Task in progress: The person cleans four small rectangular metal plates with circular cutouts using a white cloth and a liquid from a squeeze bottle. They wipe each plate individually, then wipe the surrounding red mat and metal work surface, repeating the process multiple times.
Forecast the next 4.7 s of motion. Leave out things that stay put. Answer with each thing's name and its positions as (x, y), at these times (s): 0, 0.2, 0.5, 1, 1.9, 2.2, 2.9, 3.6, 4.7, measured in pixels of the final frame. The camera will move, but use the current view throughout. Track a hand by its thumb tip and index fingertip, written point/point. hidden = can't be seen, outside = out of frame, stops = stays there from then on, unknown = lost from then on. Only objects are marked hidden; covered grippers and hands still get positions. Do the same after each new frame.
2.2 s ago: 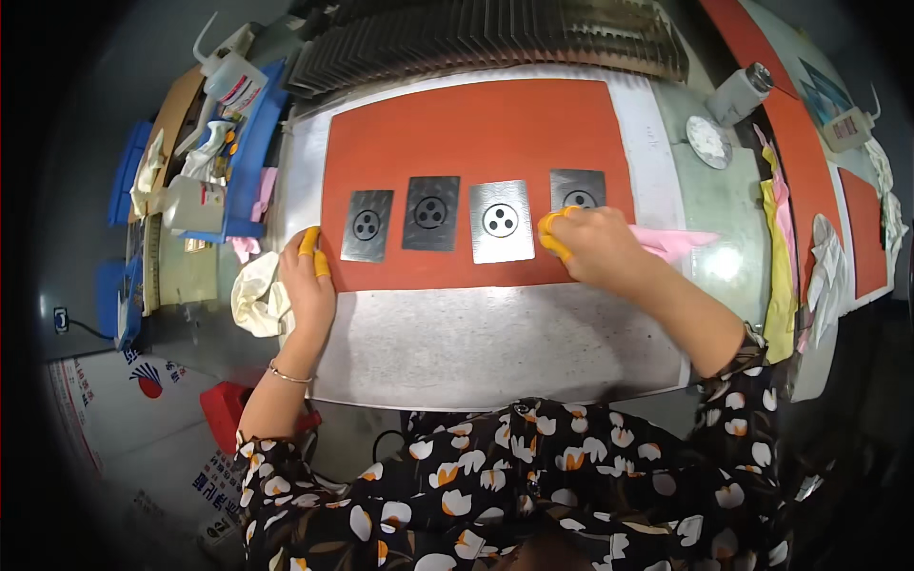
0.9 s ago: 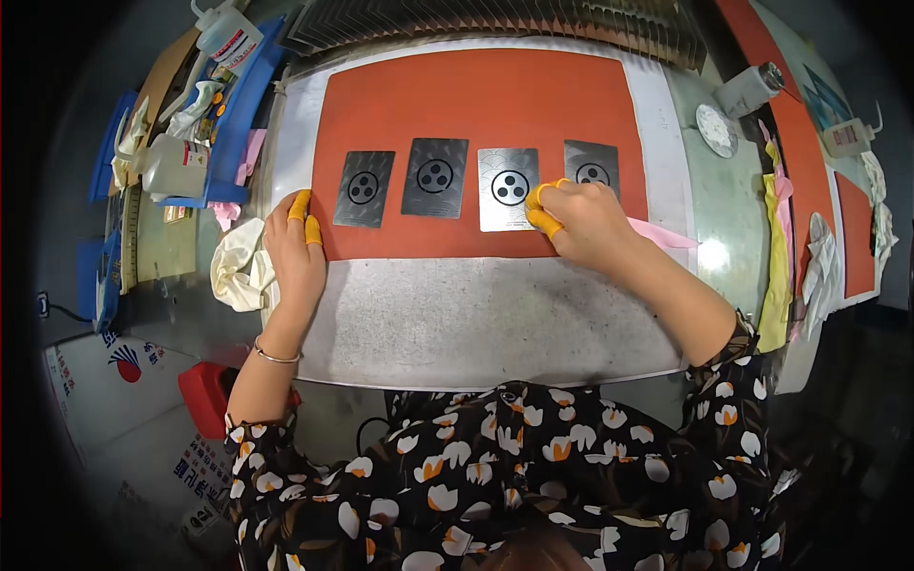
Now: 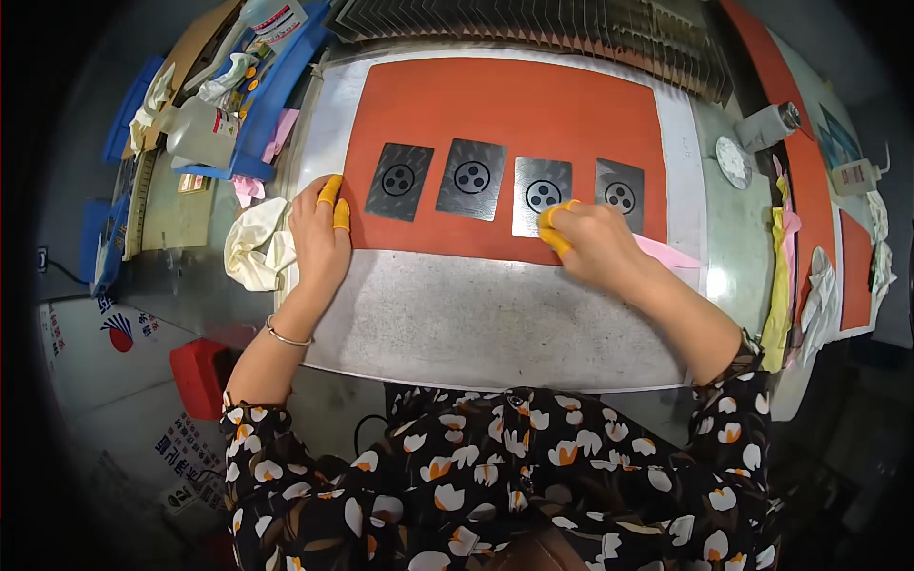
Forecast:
pink wiping cloth: (654, 251) (652, 248) (661, 253) (654, 255) (588, 223) (619, 199) (655, 214) hidden (692, 218)
left hand: (337, 207)/(337, 183) (338, 208)/(337, 184) (337, 208)/(338, 183) (344, 209)/(340, 182) (342, 213)/(334, 179) (508, 244)/(517, 134) (502, 289)/(509, 238) (506, 294)/(512, 243) (507, 299)/(508, 246)
right hand: (547, 234)/(547, 228) (539, 230)/(539, 227) (549, 228)/(550, 222) (542, 227)/(546, 221) (590, 228)/(590, 218) (612, 201)/(616, 185) (565, 206)/(567, 205) (558, 173)/(557, 167) (587, 182)/(587, 182)

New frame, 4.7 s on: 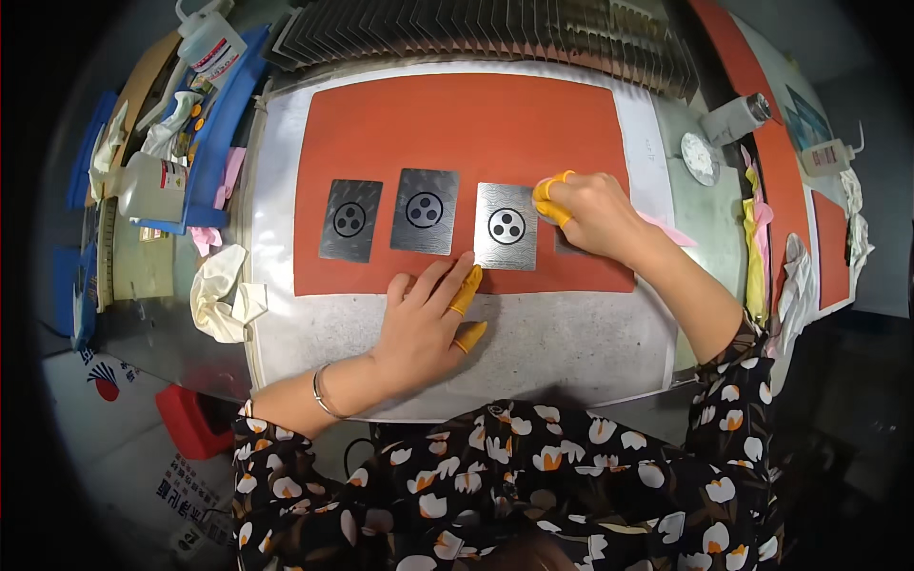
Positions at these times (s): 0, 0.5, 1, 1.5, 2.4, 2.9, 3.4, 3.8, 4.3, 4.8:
pink wiping cloth: (660, 228) (648, 245) (647, 252) (705, 235) (759, 220) (708, 203) (672, 261) (642, 217) (636, 208) (620, 230)
left hand: (474, 328)/(469, 276) (470, 328)/(467, 276) (467, 326)/(470, 274) (470, 316)/(475, 257) (576, 260)/(587, 171) (465, 317)/(467, 262) (468, 312)/(472, 258) (477, 316)/(477, 266) (479, 319)/(479, 266) (482, 325)/(482, 266)
right hand: (546, 199)/(547, 199) (543, 208)/(539, 203) (558, 240)/(561, 240) (778, 112)/(776, 107) (710, 173)/(714, 172) (688, 194)/(687, 185) (634, 199)/(637, 190) (514, 187)/(515, 183) (529, 196)/(529, 194) (510, 226)/(505, 219)

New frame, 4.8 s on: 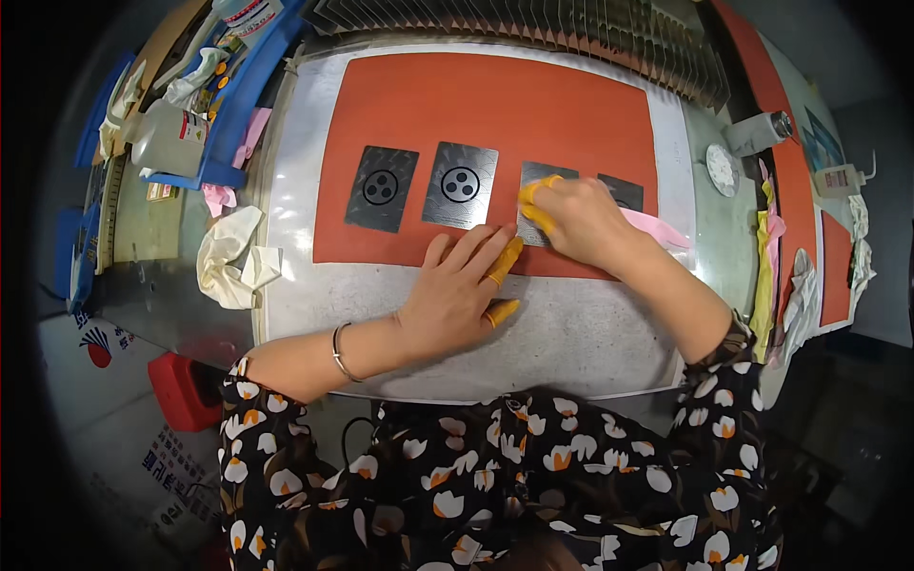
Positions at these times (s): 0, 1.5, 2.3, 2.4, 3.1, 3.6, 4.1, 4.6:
pink wiping cloth: (646, 226) (603, 259) (673, 286) (670, 278) (645, 222) (795, 245) hidden hidden
left hand: (504, 308)/(510, 248) (449, 220)/(467, 155) (486, 177)/(516, 163) (493, 193)/(518, 166) (500, 250)/(520, 158) (482, 246)/(504, 147) (435, 248)/(455, 155) (430, 241)/(452, 150)
right hand: (538, 212)/(534, 204) (583, 268)/(598, 256) (575, 266)/(571, 254) (613, 258)/(614, 247) (570, 221)/(567, 215) (799, 182)/(795, 182) (784, 112)/(787, 120) (790, 125)/(793, 122)

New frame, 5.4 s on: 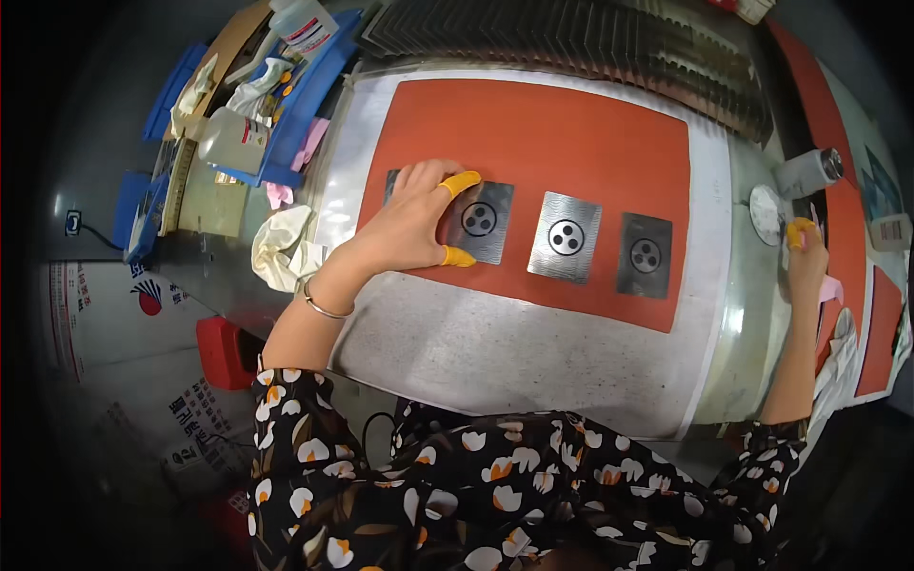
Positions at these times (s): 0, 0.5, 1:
pink wiping cloth: (828, 290) (541, 249) (613, 288)
left hand: (459, 256)/(477, 182) (415, 229)/(431, 188) (400, 221)/(402, 191)
right hand: (794, 228)/(797, 221) (524, 250)/(535, 242) (508, 251)/(510, 244)

